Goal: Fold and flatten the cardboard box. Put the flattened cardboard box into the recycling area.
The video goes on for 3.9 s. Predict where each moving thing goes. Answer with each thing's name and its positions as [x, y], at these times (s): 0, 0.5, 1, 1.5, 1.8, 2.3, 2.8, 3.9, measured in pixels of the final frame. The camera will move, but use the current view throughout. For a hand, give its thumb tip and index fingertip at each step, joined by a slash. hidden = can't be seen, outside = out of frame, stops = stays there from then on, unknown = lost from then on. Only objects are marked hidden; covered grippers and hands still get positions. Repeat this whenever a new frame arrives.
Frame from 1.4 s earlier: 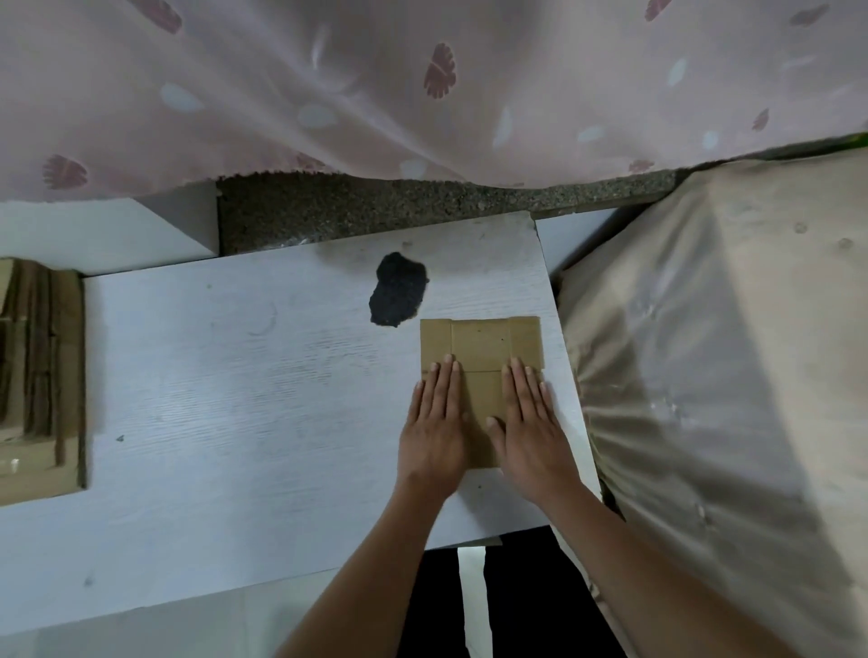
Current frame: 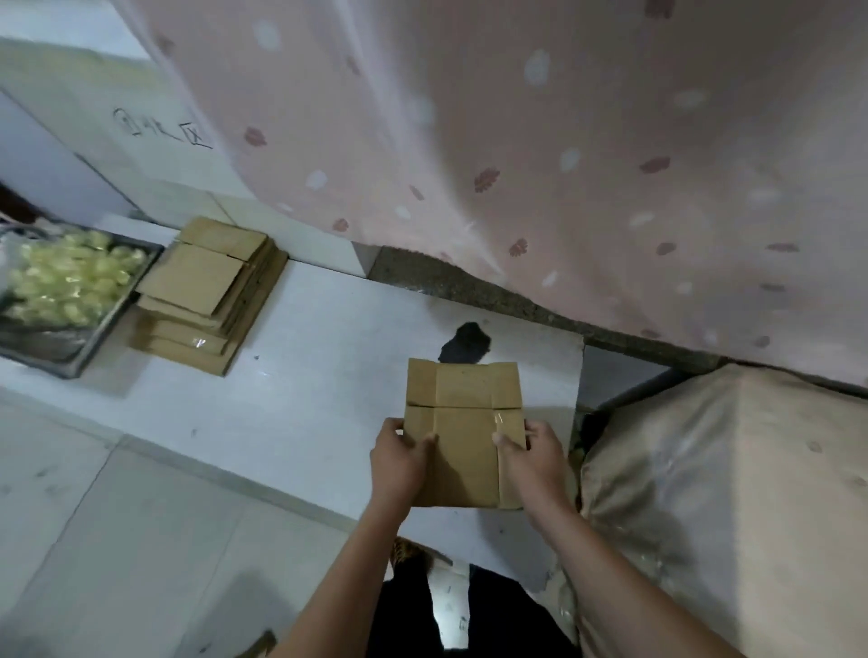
flattened brown cardboard box: [464, 433] [320, 424] [92, 425] [17, 372] [49, 314] [120, 263] [176, 262] [208, 264]
left hand: [432, 428]/[413, 422] [279, 442]/[261, 439] [43, 447]/[28, 447] outside [4, 322]/outside [93, 268]/[88, 266] [157, 270]/[150, 241] [195, 270]/[203, 250]
right hand: [497, 430]/[512, 423] [357, 404]/[368, 391] [138, 396]/[149, 390] [69, 343]/[75, 341] [101, 298]/[118, 295] [142, 257]/[169, 257] [204, 269]/[213, 269] [206, 274]/[233, 252]

